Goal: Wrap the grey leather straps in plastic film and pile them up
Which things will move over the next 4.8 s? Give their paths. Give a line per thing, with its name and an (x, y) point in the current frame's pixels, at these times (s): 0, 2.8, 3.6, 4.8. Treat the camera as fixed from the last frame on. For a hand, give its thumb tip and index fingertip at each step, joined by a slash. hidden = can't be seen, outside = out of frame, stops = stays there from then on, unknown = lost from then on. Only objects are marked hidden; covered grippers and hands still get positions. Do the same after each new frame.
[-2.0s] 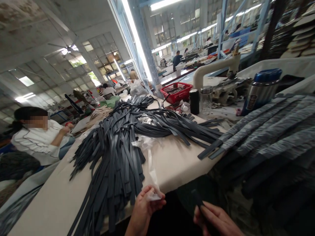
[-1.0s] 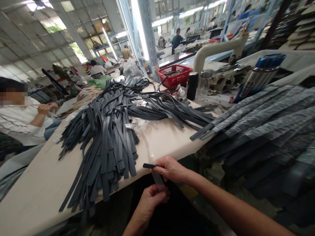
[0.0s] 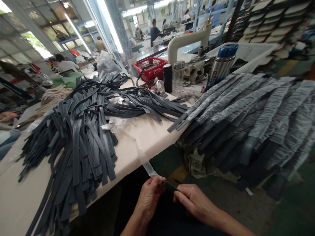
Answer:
grey leather strap: (171, 188) (195, 187) (189, 181) (186, 178)
clear plastic film sleeve: (147, 165) (186, 176) (185, 177) (183, 175)
left hand: (159, 176)/(161, 179) (193, 182)/(194, 185) (187, 175)/(188, 179) (182, 172)/(183, 176)

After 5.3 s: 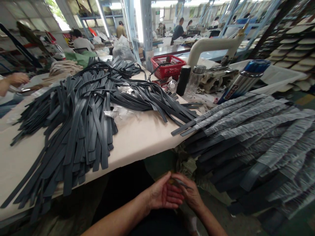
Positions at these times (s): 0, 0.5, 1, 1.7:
grey leather strap: (180, 183) (187, 208) (179, 205) (179, 181)
clear plastic film sleeve: (180, 183) (187, 208) (179, 205) (180, 203)
left hand: (170, 173)/(180, 191) (170, 171)/(172, 174) (167, 165)/(169, 166) (183, 175)/(186, 178)

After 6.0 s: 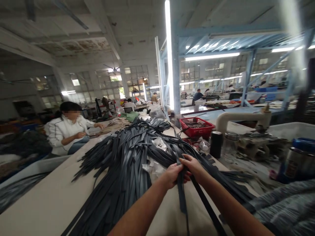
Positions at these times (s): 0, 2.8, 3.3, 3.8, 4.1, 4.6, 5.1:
grey leather strap: (181, 178) hidden hidden outside outside outside outside
clear plastic film sleeve: hidden hidden (155, 173) outside outside outside outside
left hand: (183, 162)/(186, 167) (177, 201)/(177, 195) (153, 178)/(151, 183) (149, 226)/(147, 223) (161, 227)/(166, 229) (175, 234)/(180, 235) outside

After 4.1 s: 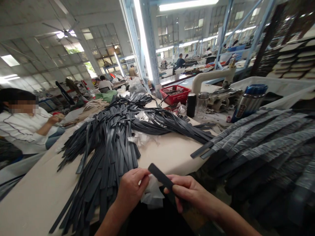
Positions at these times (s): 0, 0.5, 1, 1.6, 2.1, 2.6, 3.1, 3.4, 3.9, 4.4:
grey leather strap: (166, 182) (164, 191) (177, 183) (168, 181) (173, 186) (197, 209) (203, 225) (199, 227) (199, 228) (197, 224)
clear plastic film sleeve: (153, 194) (166, 195) (187, 203) (184, 216) (184, 218) (179, 214) (180, 208) (173, 200) stops
left hand: (148, 175)/(152, 175) (159, 175)/(163, 175) (195, 226)/(197, 215) outside outside (176, 205)/(178, 210) (176, 199)/(177, 204) stops
right hand: (171, 186)/(165, 194) (172, 197)/(167, 202) (181, 188)/(178, 195) (174, 187)/(172, 191) (172, 187)/(176, 193) (198, 209)/(198, 222) (211, 234)/outside outside outside (206, 234)/outside

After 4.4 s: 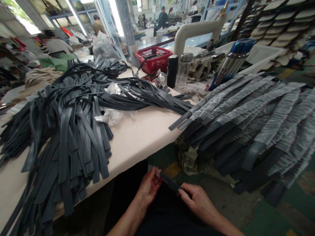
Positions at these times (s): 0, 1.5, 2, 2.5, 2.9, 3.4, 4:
grey leather strap: (172, 184) (181, 176) (181, 177) (185, 183) (190, 183) (176, 180) (182, 188)
clear plastic film sleeve: (154, 170) (172, 170) (172, 169) (169, 168) (170, 168) (170, 171) (177, 187)
left hand: (154, 168)/(156, 170) (169, 164)/(171, 166) (169, 163)/(172, 164) (165, 161)/(167, 161) (165, 162)/(168, 163) (165, 164)/(171, 166) (165, 166)/(169, 167)
right hand: (179, 189)/(180, 198) (181, 178)/(178, 164) (186, 180)/(181, 168) (194, 187)/(186, 191) (210, 200)/(198, 191) (188, 188)/(179, 186) (195, 204)/(187, 195)

